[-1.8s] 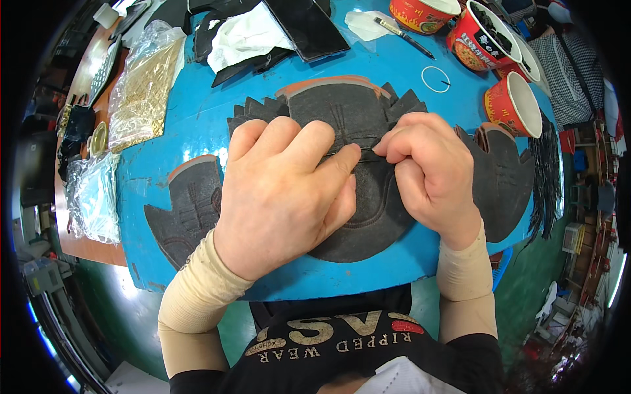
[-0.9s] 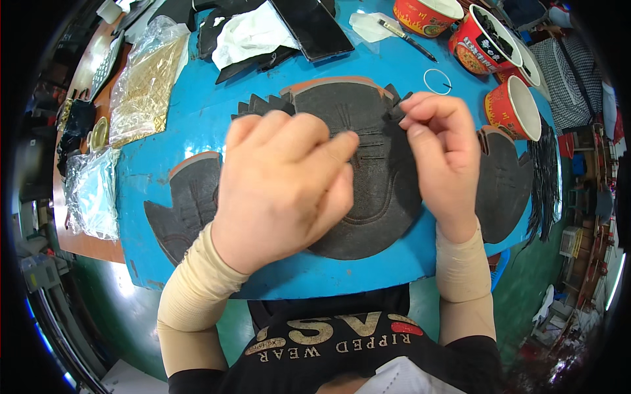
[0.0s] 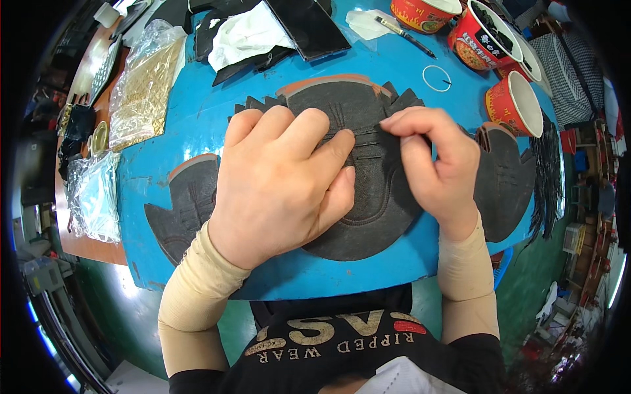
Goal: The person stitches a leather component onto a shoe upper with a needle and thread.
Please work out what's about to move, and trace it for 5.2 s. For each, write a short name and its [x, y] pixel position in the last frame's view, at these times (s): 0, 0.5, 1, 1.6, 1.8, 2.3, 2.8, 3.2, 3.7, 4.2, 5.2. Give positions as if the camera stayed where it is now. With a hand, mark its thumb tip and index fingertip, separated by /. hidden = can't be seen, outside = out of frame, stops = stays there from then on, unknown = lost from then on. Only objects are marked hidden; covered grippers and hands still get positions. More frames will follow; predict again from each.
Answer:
thick bundle of short black strips: hidden [247, 154] [266, 141] [273, 136] [281, 134] [249, 138] [281, 193] hidden hidden hidden hidden
thin black strip: hidden hidden hidden hidden [302, 136] [348, 110] [336, 142] [335, 143] [337, 141] [335, 142] [331, 147]
left hand: [327, 174]/[343, 140] [273, 171]/[292, 98] [286, 164]/[253, 68] [271, 154]/[262, 74] [291, 158]/[293, 112] [264, 145]/[255, 130] [274, 191]/[283, 181] [279, 193]/[288, 183] [296, 192]/[307, 179] [290, 197]/[299, 186] [296, 199]/[303, 187]
right hand: [402, 140]/[394, 132] [437, 117]/[445, 100] [301, 156]/[313, 129] [308, 145]/[335, 115] [316, 144]/[348, 106] [369, 118]/[403, 84] [358, 136]/[371, 119] [357, 141]/[367, 123] [390, 115]/[402, 99] [383, 154]/[379, 145] [386, 169]/[369, 166]

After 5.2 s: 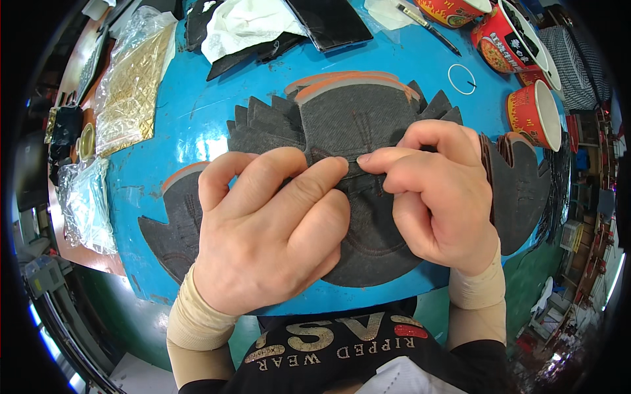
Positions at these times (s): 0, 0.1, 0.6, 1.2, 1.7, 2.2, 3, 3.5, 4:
thin black strip: [353, 161] [351, 163] [353, 162] [360, 161] [364, 164] [398, 158] [395, 175] [398, 158] [394, 159]
left hand: [311, 219]/[322, 211] [313, 221]/[324, 210] [306, 219]/[319, 214] [308, 220]/[322, 212] [315, 224]/[325, 218] [313, 228]/[324, 221] [315, 225]/[328, 215] [317, 231]/[324, 217] unknown
right hand: [413, 186]/[398, 188] [411, 189]/[394, 191] [456, 144]/[458, 144] [428, 171]/[419, 175] [420, 162]/[444, 139] [412, 159]/[432, 161] [417, 184]/[431, 209] [413, 161]/[435, 161] [408, 160]/[432, 156]

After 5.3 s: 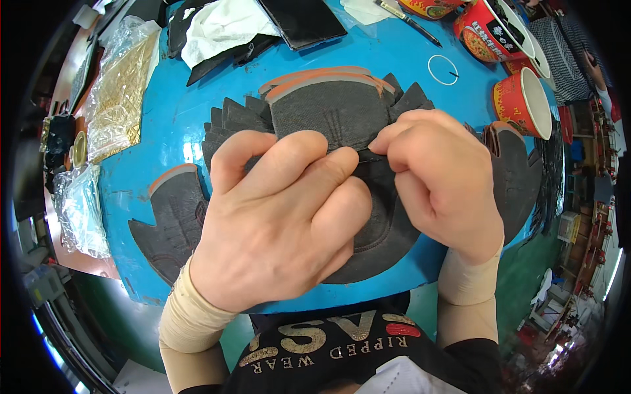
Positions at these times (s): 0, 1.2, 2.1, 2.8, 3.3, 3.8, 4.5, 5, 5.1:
thin black strip: [365, 151] [327, 155] [329, 157] [332, 159] [326, 160] [324, 160] [329, 157] [334, 158] [334, 156]
left hand: [320, 212]/[339, 198] [281, 221]/[288, 209] [280, 233]/[281, 229] [280, 235]/[279, 232] [279, 234]/[278, 232] [282, 234]/[285, 221] [286, 234]/[288, 219] [291, 234]/[295, 215] [293, 234]/[296, 212]
right hand: [413, 162]/[406, 163] [390, 155]/[403, 151] [359, 148]/[364, 140] [360, 150]/[376, 143] [356, 150]/[370, 143] [407, 122]/[445, 121] [421, 141]/[431, 140] [438, 143]/[441, 141] [415, 158]/[409, 163]

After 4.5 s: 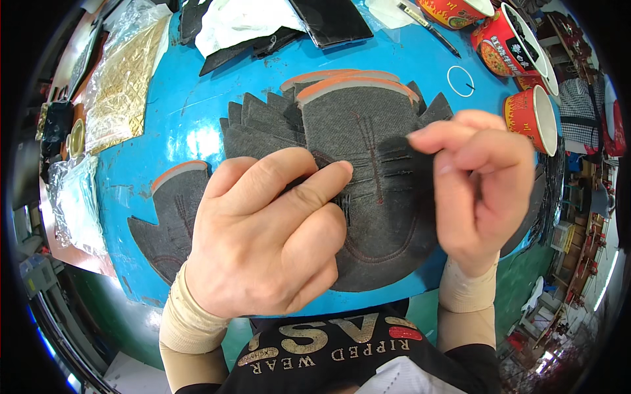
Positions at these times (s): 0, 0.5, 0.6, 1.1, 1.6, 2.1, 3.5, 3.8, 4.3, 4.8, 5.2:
dark leather shoe upper with orange reverse: [377, 183] [377, 183] [377, 183] [377, 183] [377, 183] [377, 183] [375, 162] [382, 156] [382, 158] [486, 254] [502, 270]
thick bundle of short black strips: hidden hidden hidden hidden hidden hidden [247, 157] [252, 164] [260, 166] [148, 152] [199, 158]
left hand: [306, 240]/[313, 226] [311, 241]/[319, 222] [313, 240]/[320, 219] [319, 225]/[325, 209] [306, 205]/[317, 199] [297, 208]/[314, 215] [295, 142]/[271, 138] [294, 152]/[275, 146] [299, 152]/[282, 150] [165, 123]/[164, 117] [223, 131]/[219, 132]
right hand: [446, 154]/[462, 157] [464, 158]/[472, 158] [440, 170]/[439, 177] [381, 189]/[368, 185] [391, 168]/[382, 169] [465, 105]/[469, 100] [424, 208]/[469, 189] [446, 188]/[485, 169] [433, 223]/[468, 222] [567, 258]/[555, 249] [559, 288]/[564, 284]

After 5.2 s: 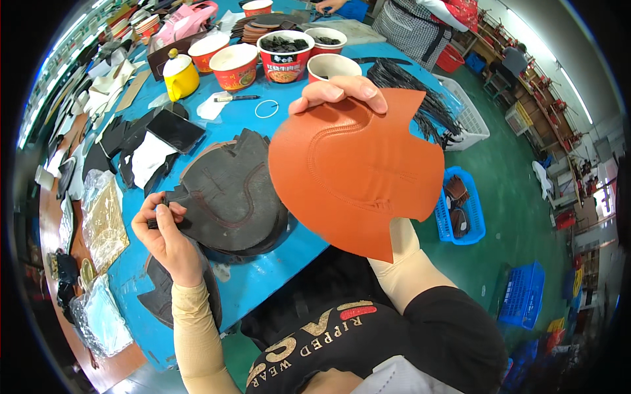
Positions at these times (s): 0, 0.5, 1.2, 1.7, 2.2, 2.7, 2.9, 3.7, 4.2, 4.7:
dark leather shoe upper with orange reverse: [357, 169] [350, 175] [375, 78] [347, 123] [347, 131] stops
thick bundle of short black strips: [154, 224] [153, 224] [151, 225] [157, 222] [166, 218] [165, 218] [163, 219] [184, 220] [199, 203] [194, 195]
small bundle of short black strips: hidden hidden hidden hidden hidden hidden hidden [219, 173] [225, 160] [225, 160]
left hand: [158, 208]/[157, 209] [157, 209]/[158, 207] [159, 209]/[155, 210] [172, 204]/[154, 207] [187, 202]/[166, 201] [177, 205]/[169, 206] [173, 204]/[168, 206] [205, 212]/[194, 206] [190, 202]/[193, 181] [193, 203]/[187, 173]
right hand: [379, 123]/[385, 116] [376, 117]/[380, 118] [405, 61]/[391, 52] [380, 118]/[373, 111] [375, 124]/[389, 103] [191, 212]/[181, 202] [192, 207]/[182, 198] [221, 167]/[216, 161] [229, 158]/[227, 149] [229, 157]/[219, 148]

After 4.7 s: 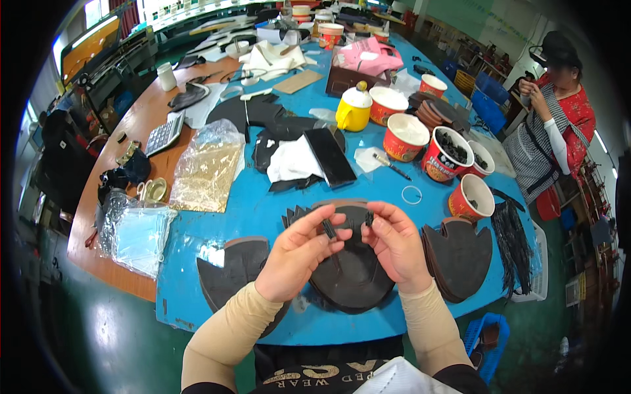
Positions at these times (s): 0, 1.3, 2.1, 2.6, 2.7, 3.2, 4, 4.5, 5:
thick bundle of short black strips: [328, 229] [343, 247] [344, 264] [345, 275] hidden hidden hidden hidden hidden
small bundle of short black strips: [369, 219] hidden [404, 245] [388, 262] [386, 263] [371, 259] [395, 242] [407, 232] [395, 238]
thin black strip: hidden hidden [372, 243] [361, 270] [363, 272] [337, 266] [374, 196] [379, 224] [364, 236]
left hand: [325, 235]/[333, 205] [339, 258]/[344, 236] [341, 263]/[349, 249] [356, 277]/[356, 264] [355, 278]/[357, 267] [327, 269]/[326, 267] [281, 219]/[279, 214] [330, 252]/[334, 239] [340, 280]/[355, 263]
right hand: [377, 220]/[371, 205] [356, 253]/[361, 242] [380, 243]/[391, 230] [364, 271]/[383, 250] [365, 275]/[383, 253] [349, 261]/[366, 242] [379, 201]/[394, 198] [387, 226]/[405, 218] [374, 235]/[385, 226]

